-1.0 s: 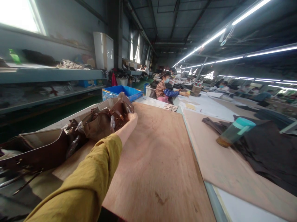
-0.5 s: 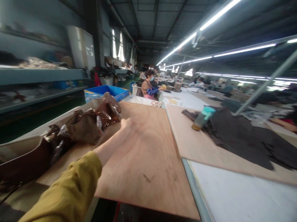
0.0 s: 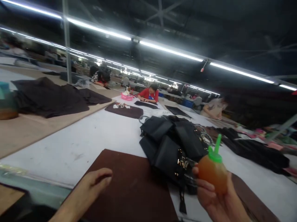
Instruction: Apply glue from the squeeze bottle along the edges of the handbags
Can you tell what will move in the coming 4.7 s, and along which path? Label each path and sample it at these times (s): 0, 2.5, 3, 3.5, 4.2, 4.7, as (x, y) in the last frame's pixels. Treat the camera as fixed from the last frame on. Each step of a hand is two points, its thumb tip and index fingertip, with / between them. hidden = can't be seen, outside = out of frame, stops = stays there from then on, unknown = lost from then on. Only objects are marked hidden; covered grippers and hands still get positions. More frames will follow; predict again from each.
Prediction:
glue squeeze bottle with green nozzle: (212, 174) (171, 140) (168, 153) (167, 147) (177, 147) (167, 135)
black handbag with wrapped handles: (170, 159) (122, 157) (131, 162) (142, 170) (135, 172) (135, 173)
left hand: (112, 179)/(112, 178) (117, 163)/(118, 162) unknown
right hand: (211, 168)/(194, 162) (177, 137)/(165, 135) (171, 151)/(161, 151) (175, 138)/(162, 141) (183, 143)/(169, 141) (176, 130)/(165, 131)

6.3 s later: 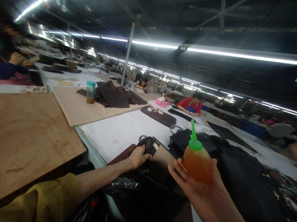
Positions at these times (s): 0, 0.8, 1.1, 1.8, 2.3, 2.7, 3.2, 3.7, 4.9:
glue squeeze bottle with green nozzle: (198, 163) (196, 183) (183, 183) (168, 181) (164, 185) (166, 180) (165, 182) (163, 183) (164, 186)
black handbag with wrapped handles: (151, 175) (94, 195) (84, 212) (78, 215) (75, 216) (76, 213) (79, 211) (78, 212) (82, 205)
left hand: (150, 156)/(147, 154) (123, 153)/(127, 156) (116, 165)/(118, 167) (110, 169)/(111, 171) (109, 170)/(111, 170) (110, 168)/(112, 170) (112, 164)/(116, 167) (112, 164)/(115, 166) (114, 162)/(117, 165)
right hand: (210, 158)/(189, 155) (202, 183)/(195, 171) (179, 188)/(187, 168) (166, 187)/(176, 166) (164, 189)/(173, 170) (165, 183)/(174, 167) (165, 185)/(172, 169) (163, 188)/(170, 170) (163, 189)/(170, 172)

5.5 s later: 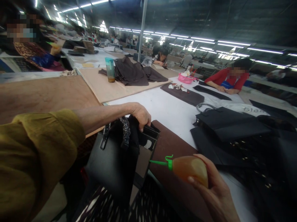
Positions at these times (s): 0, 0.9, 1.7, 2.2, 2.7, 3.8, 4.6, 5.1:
glue squeeze bottle with green nozzle: (189, 170) (188, 164) (182, 176) (200, 169) (197, 154) (185, 147) (184, 149) (184, 153)
black handbag with wrapped handles: (120, 157) (119, 157) (124, 152) (140, 126) (145, 127) (138, 140) (138, 146) (137, 152)
left hand: (141, 132)/(142, 134) (140, 131)/(142, 134) (141, 128)/(144, 132) (152, 108)/(156, 108) (156, 117)/(158, 117) (154, 125)/(154, 125) (150, 131)/(153, 130) (144, 137)/(150, 136)
right hand: (189, 174)/(195, 157) (187, 168)/(195, 154) (182, 181)/(189, 163) (204, 170)/(203, 159) (202, 153)/(204, 147) (186, 148)/(190, 140) (186, 148)/(189, 142) (186, 152)/(188, 147)

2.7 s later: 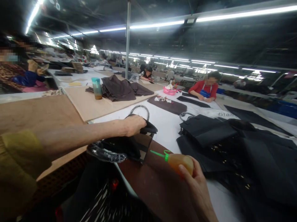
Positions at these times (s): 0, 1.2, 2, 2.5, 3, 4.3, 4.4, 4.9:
glue squeeze bottle with green nozzle: (180, 164) (169, 158) (169, 161) (169, 165) (169, 166) (169, 174) (169, 175) (170, 184)
black handbag with wrapped handles: (128, 143) (120, 158) (120, 165) (118, 173) (118, 175) (117, 177) stops
left hand: (138, 131)/(140, 130) (136, 140)/(137, 140) (133, 146)/(136, 145) (127, 154)/(133, 151) (126, 156)/(132, 156) (125, 159)/(132, 155) (125, 158)/(132, 155) (127, 157)/(134, 154)
right hand: (182, 163)/(186, 156) (170, 159)/(174, 151) (169, 160)/(174, 153) (170, 164)/(172, 158) (170, 163)/(172, 160) (170, 169)/(171, 166) (170, 171)/(171, 167) (170, 182)/(172, 173)

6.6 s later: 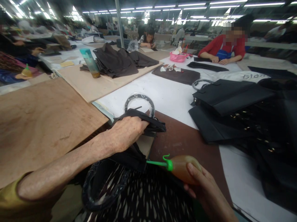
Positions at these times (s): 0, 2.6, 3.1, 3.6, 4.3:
glue squeeze bottle with green nozzle: (186, 169) hidden (239, 88) (193, 75) (216, 87)
black handbag with wrapped handles: (130, 153) (145, 95) (156, 126) (154, 130) (151, 117)
left hand: (140, 129)/(144, 129) (158, 107)/(163, 112) (154, 151)/(155, 147) (143, 161)/(133, 160) (165, 128)/(166, 130)

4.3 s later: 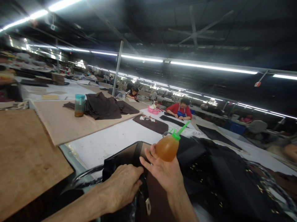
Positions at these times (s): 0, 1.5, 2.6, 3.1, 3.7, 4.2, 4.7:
glue squeeze bottle with green nozzle: (167, 148) (164, 155) hidden hidden (189, 182) (175, 186) (171, 188)
black handbag with wrapped handles: (126, 170) (130, 184) (125, 157) (131, 152) (86, 212) outside outside
left hand: (137, 182)/(138, 184) (126, 161)/(119, 153) (130, 157)/(129, 154) (140, 140)/(141, 135) (125, 161)/(128, 161) (124, 176)/(124, 175) (123, 179)/(122, 178)
right hand: (167, 146)/(159, 146) (172, 150)/(157, 152) unknown

